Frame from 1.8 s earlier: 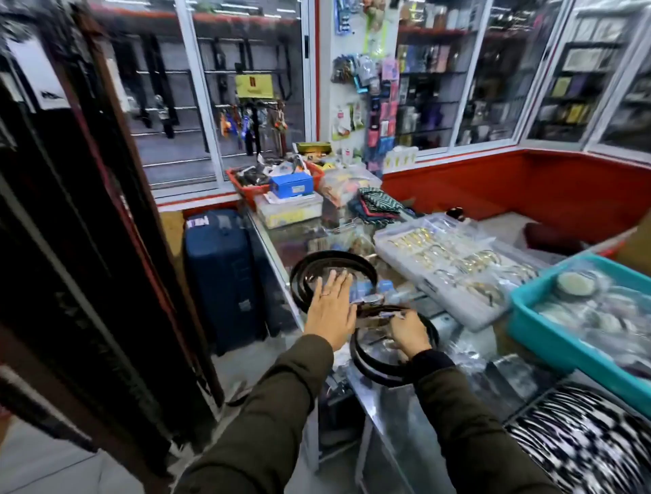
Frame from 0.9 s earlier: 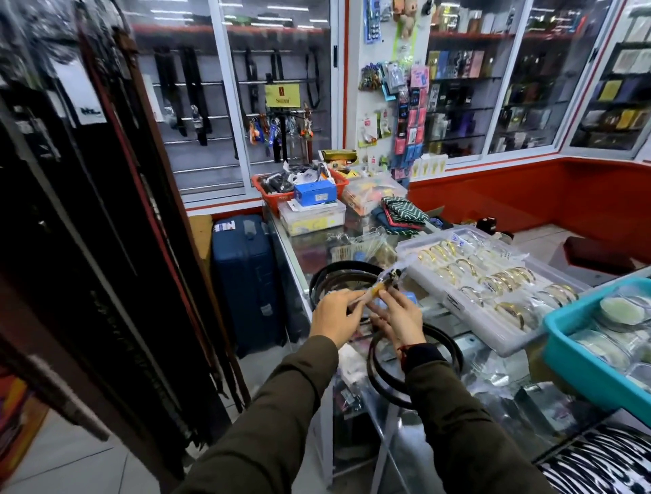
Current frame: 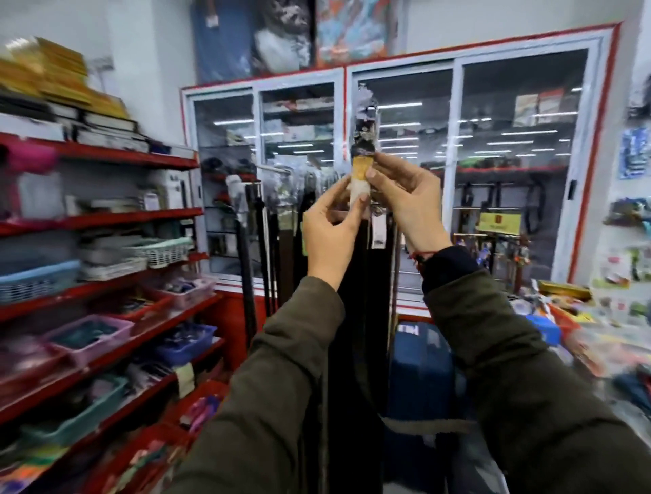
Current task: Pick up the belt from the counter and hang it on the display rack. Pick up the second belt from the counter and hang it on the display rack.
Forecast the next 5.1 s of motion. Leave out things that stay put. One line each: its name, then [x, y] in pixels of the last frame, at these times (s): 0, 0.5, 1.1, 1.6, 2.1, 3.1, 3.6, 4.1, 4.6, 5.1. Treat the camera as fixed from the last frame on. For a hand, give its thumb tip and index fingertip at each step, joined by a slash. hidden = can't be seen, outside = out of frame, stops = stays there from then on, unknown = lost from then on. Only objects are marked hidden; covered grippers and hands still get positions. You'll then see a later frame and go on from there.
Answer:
dark belt with pale yellow tag: [360, 341] [275, 319] [262, 313] [286, 316] [284, 332] stops
dark belt with wrapped buckle and yellow-white tag: outside outside outside outside outside outside outside [417, 461] [302, 384] [268, 323]
left hand: [360, 197]/[347, 182] [259, 201]/[260, 202] [256, 208]/[259, 215] [272, 227]/[276, 220] [328, 359]/[327, 325] outside outside [420, 446]/[413, 416] [288, 296]/[286, 281] [246, 203]/[249, 204]
right hand: [372, 180]/[375, 162] [272, 198]/[277, 187] [270, 206]/[273, 192] [286, 219]/[289, 202] [350, 358]/[361, 328] outside outside [437, 434]/[442, 415] [295, 285]/[299, 268] [261, 198]/[268, 193]

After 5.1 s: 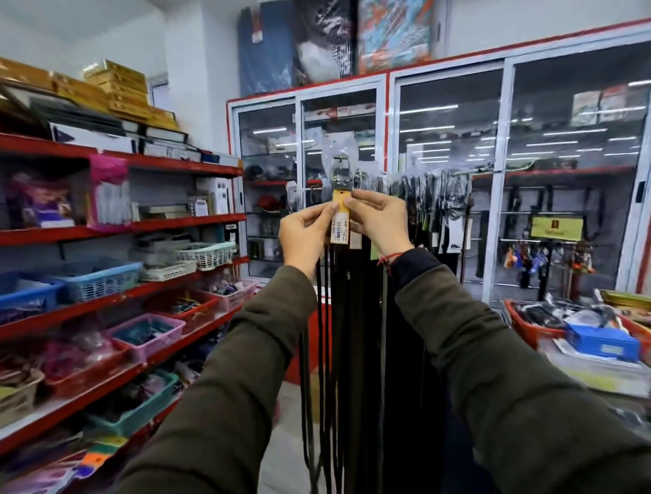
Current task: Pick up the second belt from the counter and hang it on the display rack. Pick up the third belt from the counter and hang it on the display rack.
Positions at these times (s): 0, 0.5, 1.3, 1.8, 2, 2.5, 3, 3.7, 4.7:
black belt with wrapped buckle and orange tag: outside outside outside outside outside [596, 467] [509, 404] [474, 301] [461, 278]
left hand: [334, 207]/[334, 208] [339, 233]/[337, 221] [533, 404]/[534, 373] outside outside [593, 452]/[587, 435] [503, 324]/[493, 318] [482, 202]/[474, 202] [458, 210]/[453, 173]
right hand: [347, 203]/[350, 198] [367, 226]/[363, 212] [559, 417]/[579, 394] outside outside [624, 452]/[635, 439] [524, 318]/[521, 309] [502, 195]/[491, 198] [468, 210]/[473, 177]

